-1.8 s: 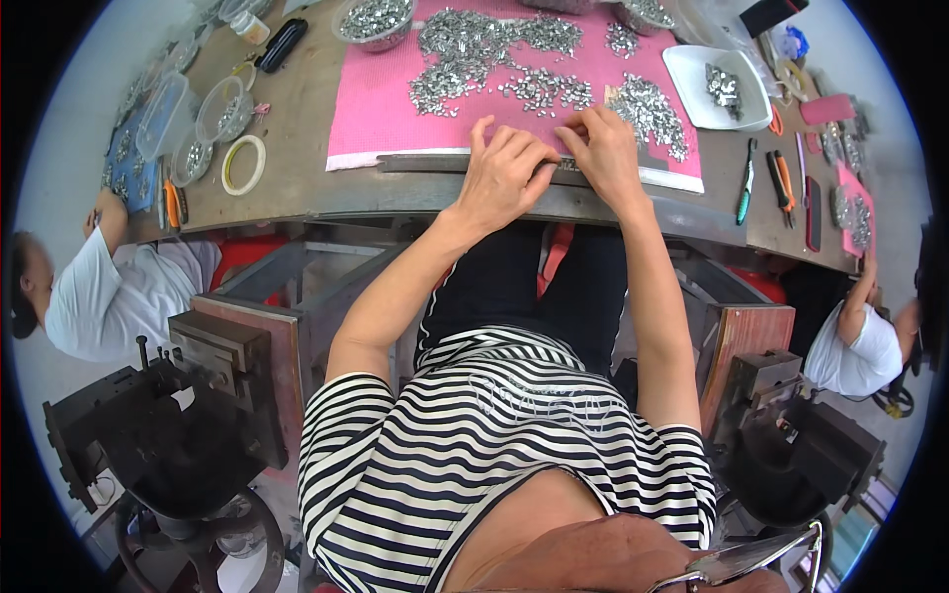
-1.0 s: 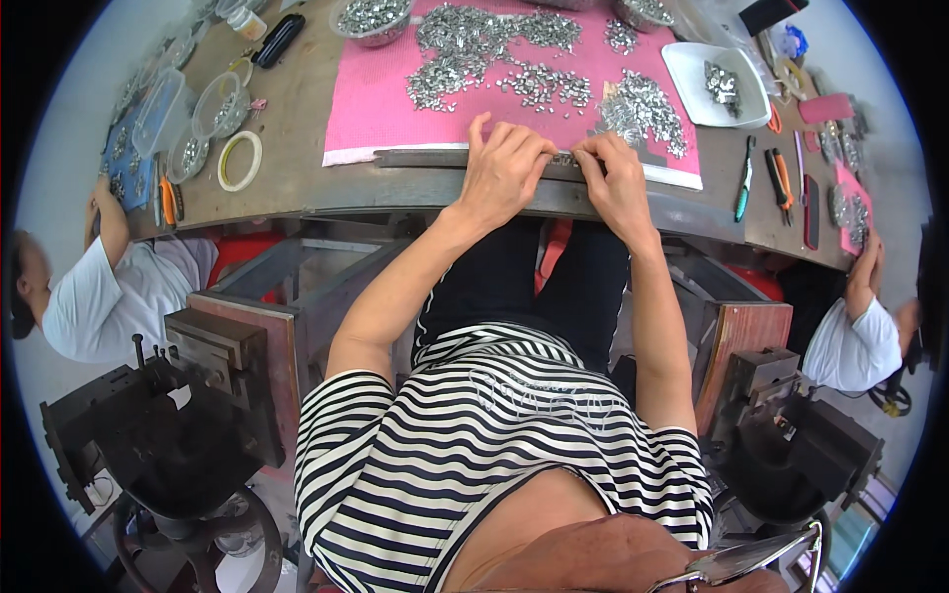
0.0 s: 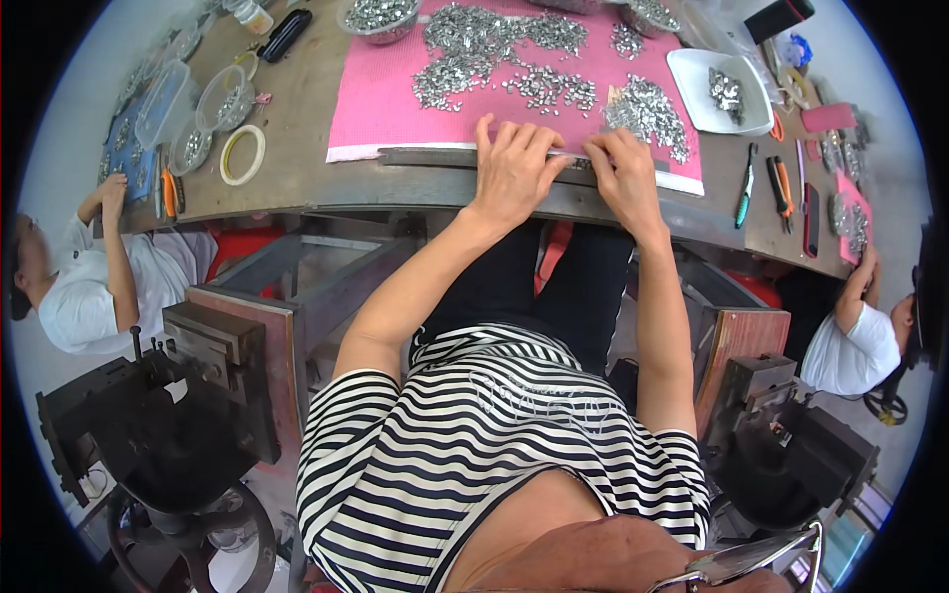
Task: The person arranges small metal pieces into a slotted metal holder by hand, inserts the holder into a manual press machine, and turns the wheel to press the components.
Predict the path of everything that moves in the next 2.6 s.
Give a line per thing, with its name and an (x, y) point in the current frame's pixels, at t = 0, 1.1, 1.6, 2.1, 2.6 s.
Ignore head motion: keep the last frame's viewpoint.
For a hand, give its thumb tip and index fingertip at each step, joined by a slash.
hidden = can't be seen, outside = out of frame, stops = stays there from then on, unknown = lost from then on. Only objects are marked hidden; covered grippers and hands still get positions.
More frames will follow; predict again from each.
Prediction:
left hand: (566, 156)/(555, 142) (532, 113)/(529, 105) (536, 113)/(531, 108) (525, 113)/(526, 112) (528, 110)/(526, 105)
right hand: (589, 146)/(590, 142) (566, 116)/(564, 108) (581, 131)/(584, 129) (591, 159)/(594, 158) (581, 112)/(583, 108)

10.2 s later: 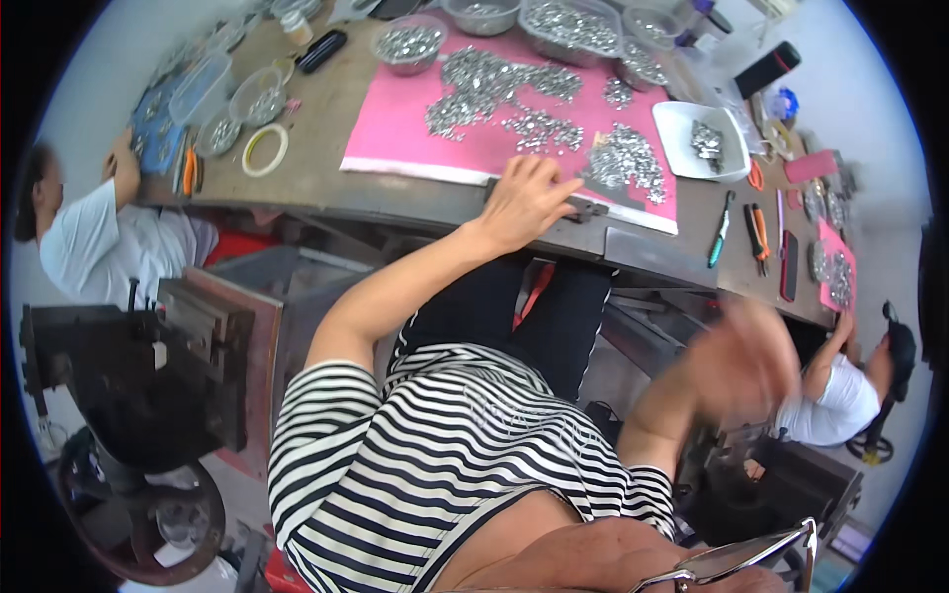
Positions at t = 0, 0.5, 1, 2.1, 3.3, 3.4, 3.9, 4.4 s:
slotted metal holder: (546, 199) (545, 210) (543, 220) (540, 220) (548, 216) (548, 217) (547, 214) (545, 208)
left hand: (569, 213)/(581, 185) (555, 218)/(567, 196) (554, 223)/(568, 206) (560, 108)/(557, 103) (565, 177)/(562, 175) (569, 200)/(568, 196) (570, 215)/(570, 208) (565, 132)/(563, 127)
right hand: (680, 274)/(697, 252) (601, 230)/(602, 225) (597, 249)/(599, 240) (582, 176)/(589, 175) (586, 223)/(587, 217) (601, 219)/(596, 213) (606, 215)/(601, 210) (594, 120)/(593, 117)

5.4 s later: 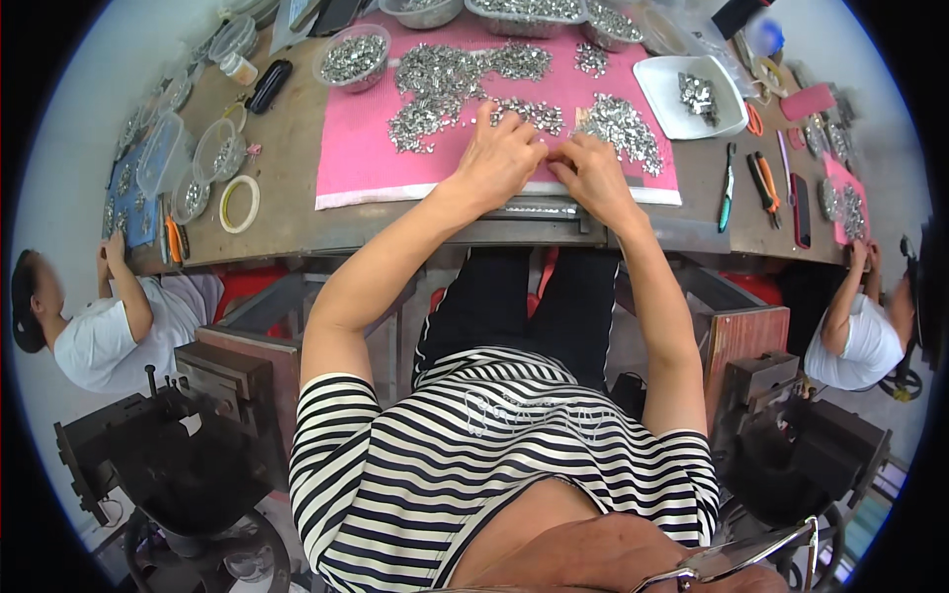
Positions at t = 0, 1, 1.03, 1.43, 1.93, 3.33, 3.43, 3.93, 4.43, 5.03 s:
left hand: (532, 161)/(532, 154) (535, 193)/(533, 187) (538, 194)/(536, 189) (545, 205)/(546, 200) (547, 212)/(548, 207) (562, 174)/(562, 167) (552, 173)/(554, 165) (540, 200)/(537, 195) (547, 205)/(547, 201) (547, 219)/(549, 207)
right hand: (554, 163)/(559, 156) (563, 213)/(563, 206) (565, 212)/(564, 204) (585, 202)/(581, 193) (584, 202)/(579, 196) (578, 175)/(579, 173) (579, 188)/(581, 185) (573, 209)/(577, 204) (580, 209)/(577, 199) (587, 186)/(585, 180)

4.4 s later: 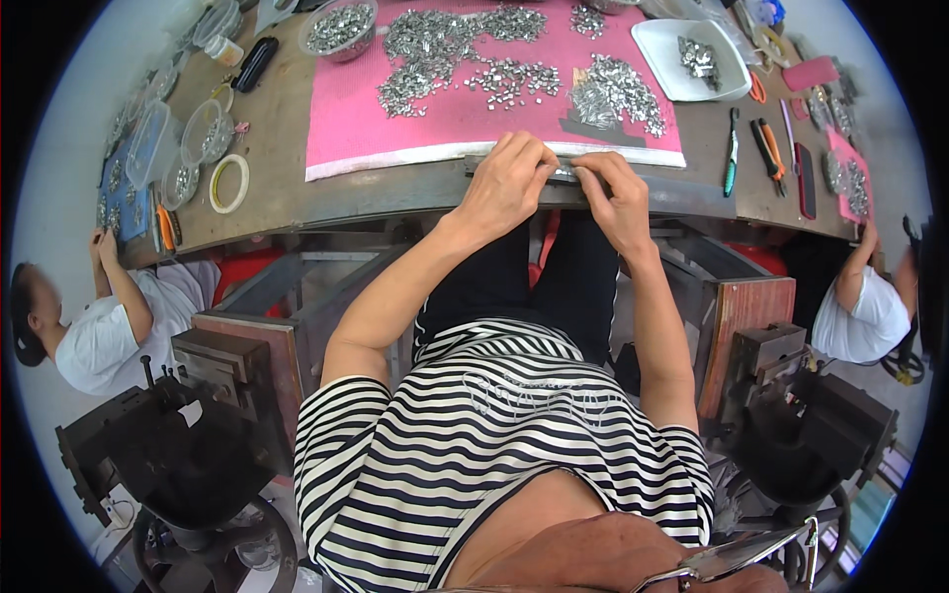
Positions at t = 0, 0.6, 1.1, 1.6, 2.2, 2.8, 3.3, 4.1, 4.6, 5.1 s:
left hand: (547, 166)/(547, 162) (547, 181)/(549, 167) (544, 181)/(547, 160) (543, 181)/(551, 162) (544, 183)/(550, 157) (545, 182)/(549, 157) (546, 181)/(549, 153) (536, 162)/(534, 132) (448, 57)/(444, 43) (467, 74)/(468, 71)
right hand: (581, 170)/(578, 160) (588, 147)/(586, 140) (568, 117)/(579, 116) (577, 121)/(584, 119) (581, 123)/(589, 124) (584, 134)/(586, 132) (571, 164)/(569, 159) (568, 155)/(568, 147) (467, 58)/(476, 49) (523, 93)/(525, 89)

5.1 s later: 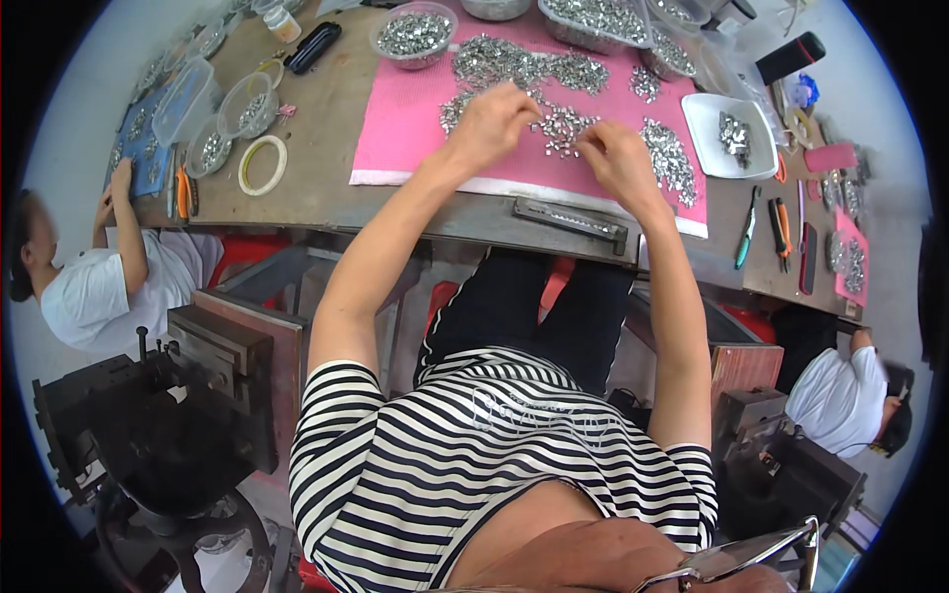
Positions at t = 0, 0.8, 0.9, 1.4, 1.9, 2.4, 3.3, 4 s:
slotted metal holder: (571, 224) (571, 224) (571, 224) (565, 214) stops
left hand: (529, 112)/(530, 108) (504, 153)/(503, 145) (512, 157)/(508, 148) (515, 154)/(512, 149) (542, 200)/(541, 195) (552, 213)/(550, 209) (517, 156)/(515, 152) (514, 162)/(510, 156)
right hand: (576, 141)/(579, 138) (586, 175)/(592, 172) (591, 175)/(597, 173) (579, 206)/(583, 202) (570, 216)/(573, 210) (616, 189)/(603, 186) (576, 186)/(577, 179) (573, 215)/(576, 210)

